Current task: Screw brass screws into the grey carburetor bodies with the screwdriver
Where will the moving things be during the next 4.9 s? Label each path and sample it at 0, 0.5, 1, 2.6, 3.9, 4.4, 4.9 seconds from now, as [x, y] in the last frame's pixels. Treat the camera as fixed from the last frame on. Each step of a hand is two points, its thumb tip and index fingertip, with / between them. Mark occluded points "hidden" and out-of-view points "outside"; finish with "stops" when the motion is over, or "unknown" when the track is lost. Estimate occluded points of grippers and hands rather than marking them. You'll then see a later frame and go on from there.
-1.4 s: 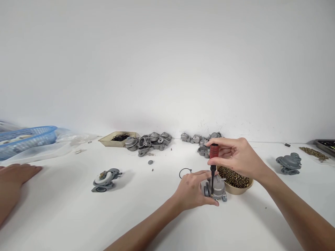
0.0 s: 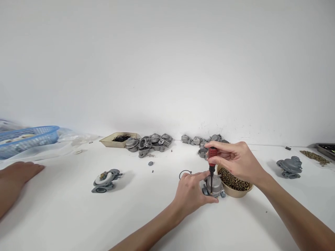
red-handled screwdriver: [212, 166] [232, 152] [241, 163] [241, 171] stops
assembled grey carburetor: [215, 186] [216, 189] [215, 188] [221, 197] hidden [307, 168] [309, 169]
left hand: [219, 203]/[211, 175] [219, 209]/[218, 176] [217, 205]/[219, 175] [221, 207]/[225, 179] [207, 195]/[214, 186] [208, 196]/[214, 188] [207, 198]/[214, 191]
right hand: [211, 159]/[204, 150] [236, 146]/[238, 139] [246, 166]/[253, 167] [228, 212]/[222, 181] unknown

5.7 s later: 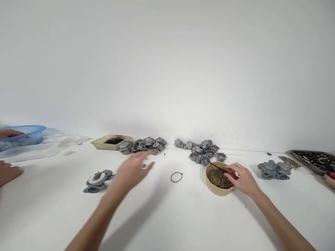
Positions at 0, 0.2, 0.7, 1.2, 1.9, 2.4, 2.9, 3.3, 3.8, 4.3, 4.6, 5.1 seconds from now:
grey carburetor body with white float: [98, 181] [105, 176] [133, 169] [194, 179] [196, 188] stops
grey carburetor bowl cover: hidden hidden hidden hidden hidden hidden [198, 147] [196, 145] [212, 161] [221, 178] [222, 178] [216, 181]
left hand: [153, 161]/[153, 155] [119, 165]/[106, 163] [139, 168]/[138, 161] [200, 188]/[201, 172] [204, 202]/[207, 181] [196, 160]/[195, 152] [200, 150]/[200, 146] [201, 145]/[200, 142] [208, 162]/[206, 162] [223, 189]/[214, 186] [202, 196]/[207, 182] [196, 203]/[198, 181]
right hand: [226, 171]/[224, 169] [226, 170]/[225, 166] [225, 171]/[225, 165] [225, 173]/[224, 168] [226, 173]/[223, 167] [229, 170]/[226, 167] [230, 169]/[226, 166] [230, 169]/[226, 166] [221, 179]/[220, 164] [215, 186]/[221, 165] [218, 184]/[221, 163] [215, 188]/[217, 168]

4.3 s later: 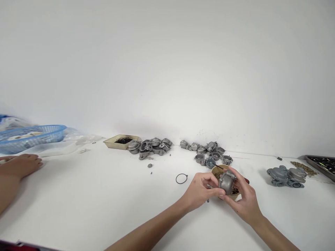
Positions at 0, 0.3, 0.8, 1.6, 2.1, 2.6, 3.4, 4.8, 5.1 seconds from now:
grey carburetor body with white float: [201, 191] [201, 191] [200, 192] [200, 194] [199, 194] [200, 194] [200, 196] [201, 198] [201, 199]
grey carburetor bowl cover: [227, 183] [229, 182] [221, 185] [210, 186] [199, 185] [199, 188] [201, 189] [202, 191] [202, 191]
left hand: [229, 195]/[220, 191] [207, 200]/[212, 186] [200, 208]/[203, 184] [197, 195]/[197, 187] [190, 205]/[194, 187] [192, 205]/[194, 190] [193, 197]/[196, 189] [193, 195]/[199, 189] [192, 194]/[199, 188]
right hand: [221, 191]/[228, 168] [223, 189]/[227, 167] [221, 193]/[223, 172] [213, 195]/[209, 169] [205, 193]/[194, 170] [206, 191]/[198, 170] [221, 187]/[224, 191] unknown

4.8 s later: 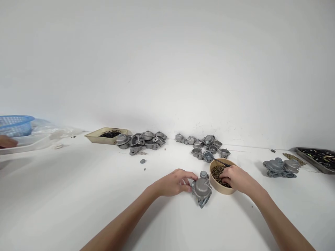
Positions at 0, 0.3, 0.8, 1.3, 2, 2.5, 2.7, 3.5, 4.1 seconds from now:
left hand: [192, 191]/[198, 184] [192, 189]/[199, 182] [196, 179]/[203, 170] [210, 202]/[212, 179] [208, 200]/[212, 178] [209, 201]/[212, 179] [209, 200]/[212, 180] [207, 208]/[209, 180] [207, 207]/[208, 179]

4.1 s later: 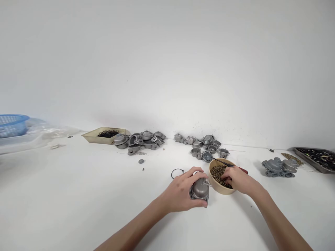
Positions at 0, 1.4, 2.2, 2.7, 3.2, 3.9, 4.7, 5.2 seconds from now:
small brass screw: hidden hidden hidden hidden [219, 174] [208, 189] [201, 197] [199, 199]
left hand: [206, 207]/[207, 180] [200, 205]/[206, 180] [201, 205]/[207, 180] [199, 206]/[207, 180] [199, 206]/[207, 180] [199, 206]/[206, 180] [200, 205]/[205, 181] [203, 205]/[206, 182]
right hand: [231, 182]/[228, 187] [235, 180]/[228, 186] [235, 181]/[225, 185] [234, 179]/[223, 182] [225, 178]/[218, 177] [210, 189]/[207, 190] [208, 192]/[204, 201] [205, 196]/[201, 203]

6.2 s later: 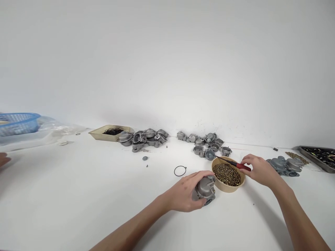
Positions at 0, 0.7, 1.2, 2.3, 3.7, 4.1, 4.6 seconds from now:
red-handled screwdriver: [235, 164] [236, 142] [225, 160] [220, 162] [217, 168] [217, 171] [214, 166]
grey carburetor body with white float: [204, 193] [204, 193] [203, 191] [203, 192] [204, 191] [204, 191] [202, 186]
grey carburetor bowl cover: [206, 187] [206, 187] [204, 186] [204, 187] [204, 186] [204, 186] [202, 180]
left hand: [204, 202]/[214, 175] [208, 204]/[216, 177] [208, 205]/[211, 173] [209, 204]/[211, 173] [209, 205]/[211, 176] [210, 204]/[211, 175] [208, 194]/[208, 172]
right hand: [240, 167]/[241, 168] [243, 143]/[242, 139] [227, 147]/[227, 149] [218, 153]/[219, 153] [218, 164]/[205, 152] [219, 168]/[210, 163] [217, 157]/[207, 157]

